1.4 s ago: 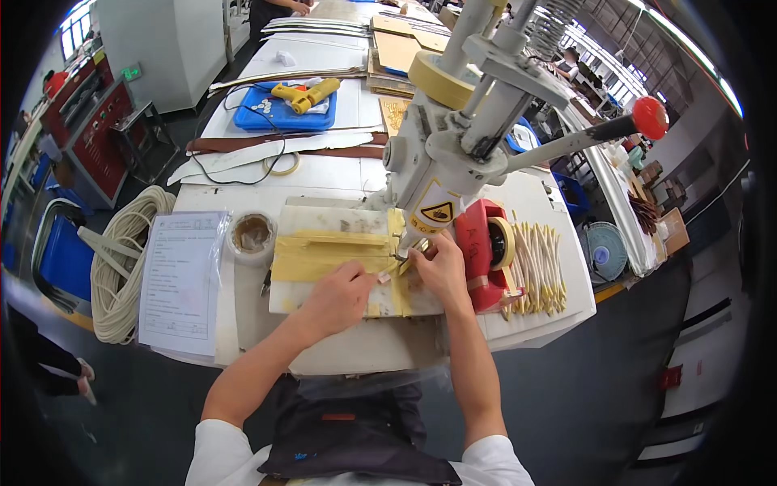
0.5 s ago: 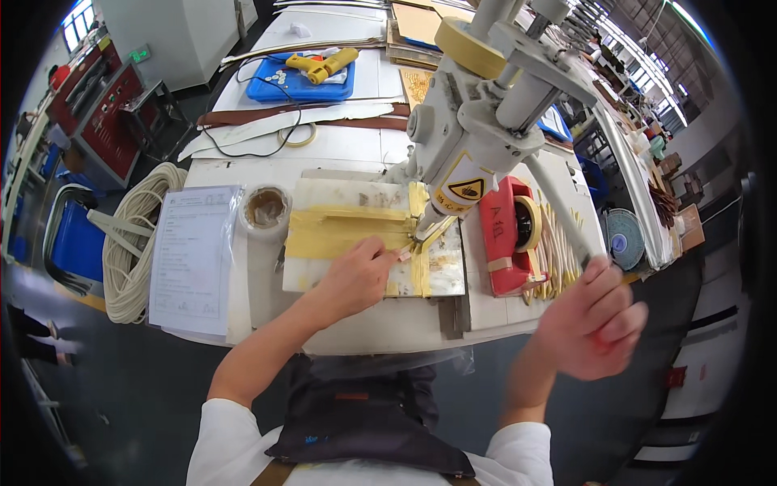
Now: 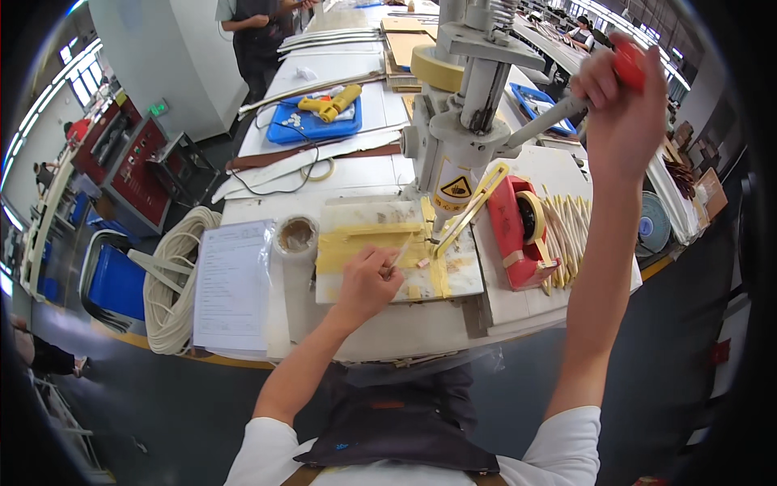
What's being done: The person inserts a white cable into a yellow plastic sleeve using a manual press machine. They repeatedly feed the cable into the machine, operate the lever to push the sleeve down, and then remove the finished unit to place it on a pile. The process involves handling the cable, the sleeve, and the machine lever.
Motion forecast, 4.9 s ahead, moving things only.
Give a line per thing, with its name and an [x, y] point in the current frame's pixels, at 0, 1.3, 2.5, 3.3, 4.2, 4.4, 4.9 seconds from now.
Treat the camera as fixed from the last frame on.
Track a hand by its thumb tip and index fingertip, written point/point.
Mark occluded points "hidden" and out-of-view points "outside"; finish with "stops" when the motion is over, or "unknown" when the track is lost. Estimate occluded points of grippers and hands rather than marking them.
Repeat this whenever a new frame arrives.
long white cable: [396, 259] [391, 254] [366, 361] [322, 288] [322, 282] [326, 280] [380, 331]
short white cable piece with yellow tips: [463, 219] [487, 276] [585, 253] hidden hidden hidden hidden
left hand: [395, 269]/[396, 254] [389, 260]/[390, 247] [372, 362]/[378, 351] [314, 293]/[313, 285] [309, 289]/[310, 285] [306, 286]/[309, 281] [357, 340]/[362, 341]
right hand: [650, 54]/[599, 34] [479, 274]/[484, 264] [582, 244]/[588, 239] [420, 283]/[425, 276] [421, 281]/[424, 275] [422, 279]/[424, 269] [545, 245]/[545, 253]

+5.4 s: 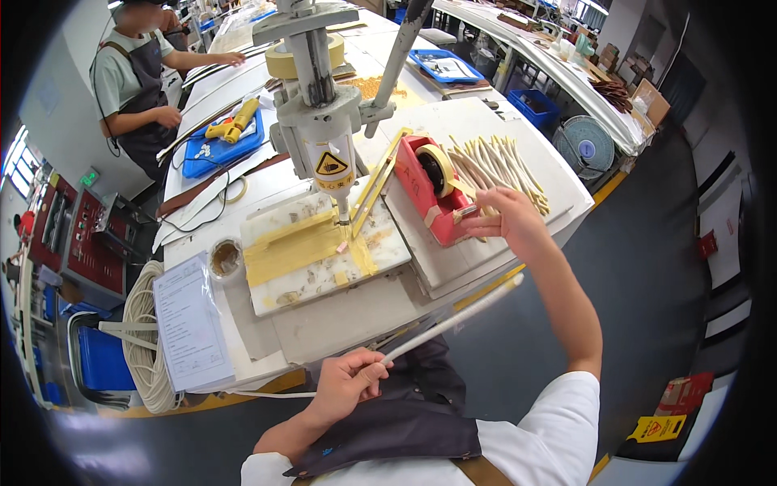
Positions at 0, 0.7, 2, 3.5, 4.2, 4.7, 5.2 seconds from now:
long white cable: [395, 354] [368, 311] [391, 333] [397, 341] [388, 339] [351, 327] [324, 267]
strip of yellow masking tape: [467, 194] [479, 210] [387, 339] [401, 339] [392, 331] [354, 323] [343, 245]
left hand: [381, 365]/[389, 364] [357, 325]/[369, 322] [384, 339]/[387, 340] [383, 350]/[384, 336] [383, 348]/[374, 333] [345, 338]/[354, 336] [317, 282]/[313, 275]
right hand: [481, 191]/[474, 200] [489, 223]/[490, 229] [392, 339]/[397, 328] [406, 351]/[397, 334] [402, 349]/[395, 329] [391, 265]/[381, 268] [367, 206]/[376, 203]

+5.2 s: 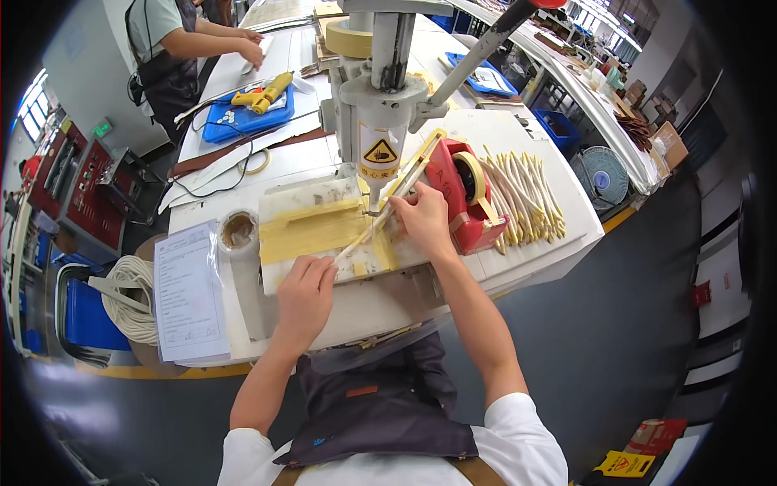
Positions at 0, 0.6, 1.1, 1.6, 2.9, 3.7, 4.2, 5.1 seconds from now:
press lever with red knob: [483, 46] [483, 46] [483, 46] [483, 46] [470, 158] [481, 52] stops
long white cable: [342, 255] [352, 248] [355, 245] [362, 242] [356, 245] [331, 234] stops
short white cable piece with yellow tips: hidden hidden hidden hidden [395, 190] [395, 190] [405, 180] [535, 200]
left hand: [334, 270]/[331, 262] [339, 263]/[341, 256] [345, 251]/[343, 250] [351, 247]/[346, 248] [350, 252]/[346, 253] [330, 237]/[327, 231] stops
right hand: [394, 200]/[402, 199] [396, 197]/[409, 183] [397, 196]/[409, 185] [397, 196]/[417, 176] [565, 249]/[538, 258] [451, 157]/[448, 133] [399, 219]/[388, 213] [531, 201]/[534, 194]

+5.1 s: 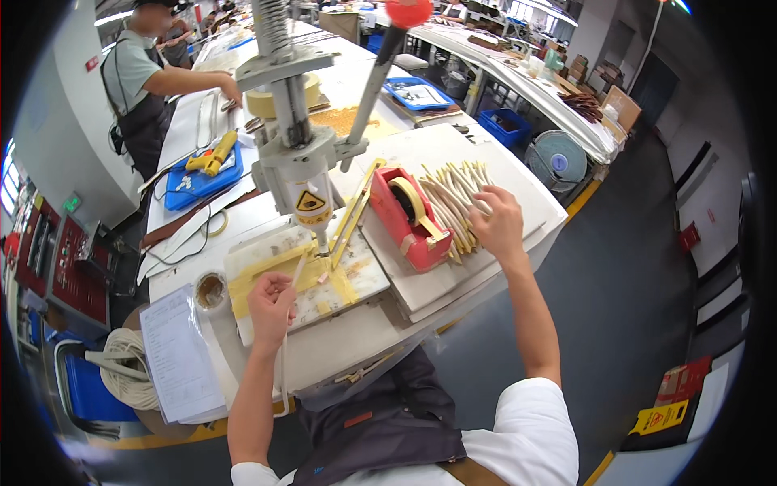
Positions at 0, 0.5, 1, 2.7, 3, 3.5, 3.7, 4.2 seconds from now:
long white cable: [294, 281] [317, 311] [253, 351] [351, 354] [349, 350] [349, 334] [350, 339] [363, 350]
strip of yellow masking tape: hidden hidden hidden [432, 222] [444, 225] [454, 240] [468, 259] [364, 352]
left hand: [291, 288]/[289, 280] [317, 319]/[310, 313] [244, 361]/[241, 358] [340, 372]/[350, 370] [340, 363]/[348, 363] [340, 346]/[350, 346] [342, 350]/[351, 347] [356, 359]/[360, 350]
right hand: [477, 205]/[479, 197] [371, 318]/[358, 294] [337, 311]/[339, 305] [436, 218]/[437, 224] [454, 224]/[449, 232] [457, 247]/[465, 254] [472, 254]/[473, 260] [369, 356]/[382, 353]

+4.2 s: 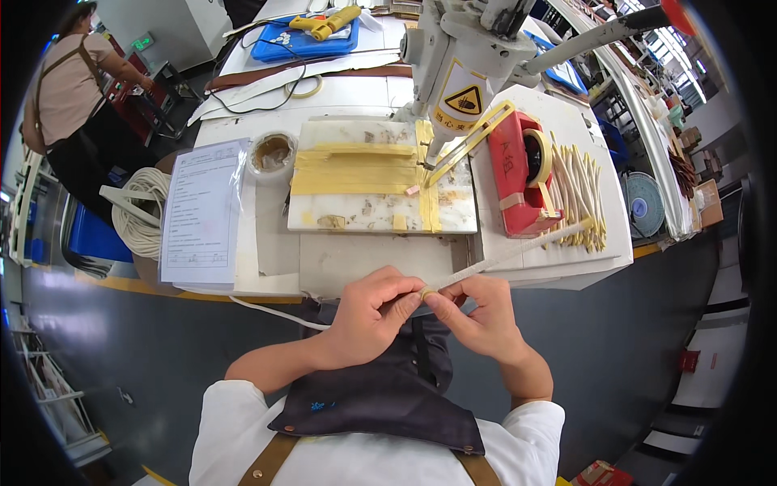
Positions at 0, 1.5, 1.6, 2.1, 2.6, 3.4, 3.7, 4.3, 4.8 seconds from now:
long white cable: [426, 290] [434, 307] [430, 303] [428, 302] [423, 302] [408, 280] [383, 276] [383, 199] [390, 198]
strip of yellow masking tape: [426, 293] [443, 316] [440, 312] [428, 304] [428, 295] [412, 276] [415, 254] [414, 185] [415, 185]
left hand: [416, 298]/[422, 288] [424, 320]/[427, 300] [419, 313]/[424, 294] [414, 308]/[416, 321] [419, 313]/[412, 298] [395, 283]/[404, 295] [377, 280]/[386, 288] [370, 215]/[368, 213] [371, 215]/[378, 203]
right hand: [431, 301]/[442, 302] [439, 308]/[441, 263] [442, 330]/[433, 287] [440, 295]/[431, 289] [426, 311]/[429, 298] [422, 282]/[411, 263] [458, 224]/[445, 205] [450, 160]/[471, 139] [448, 158]/[460, 150]

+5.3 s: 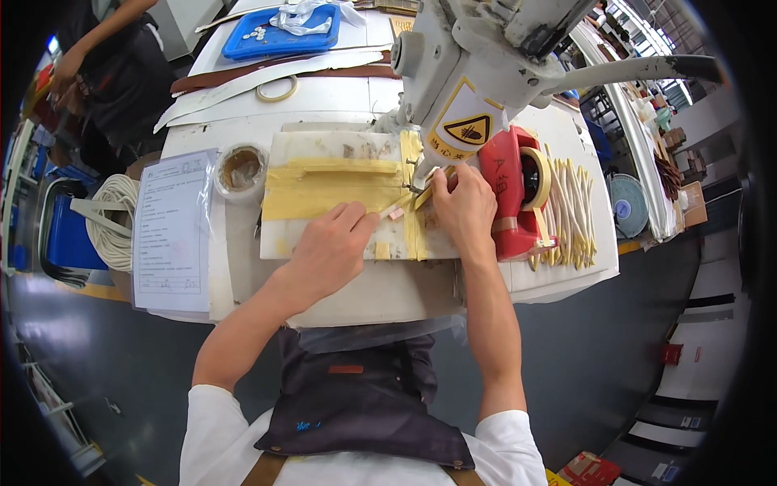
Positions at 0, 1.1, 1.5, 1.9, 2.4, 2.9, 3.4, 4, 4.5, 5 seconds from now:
press lever with red knob: [631, 70] [643, 82] [588, 191] [625, 66] [608, 64] stops
long white cable: [384, 213] [386, 213] [382, 214] [353, 200] [352, 193] [347, 189] [333, 299] [354, 365] [337, 374] [337, 376]
short white cable piece with yellow tips: hidden hidden [452, 166] [452, 166] [457, 153] [454, 158] [405, 346] [400, 314] [386, 327] [383, 310]
left hand: [360, 235]/[374, 220] [369, 227]/[377, 221] [365, 229]/[372, 220] [349, 214]/[347, 191] [347, 206]/[344, 192] [357, 196]/[350, 188] [371, 311]/[381, 305] [380, 376]/[386, 368] [372, 389]/[373, 370] [375, 387]/[376, 374]

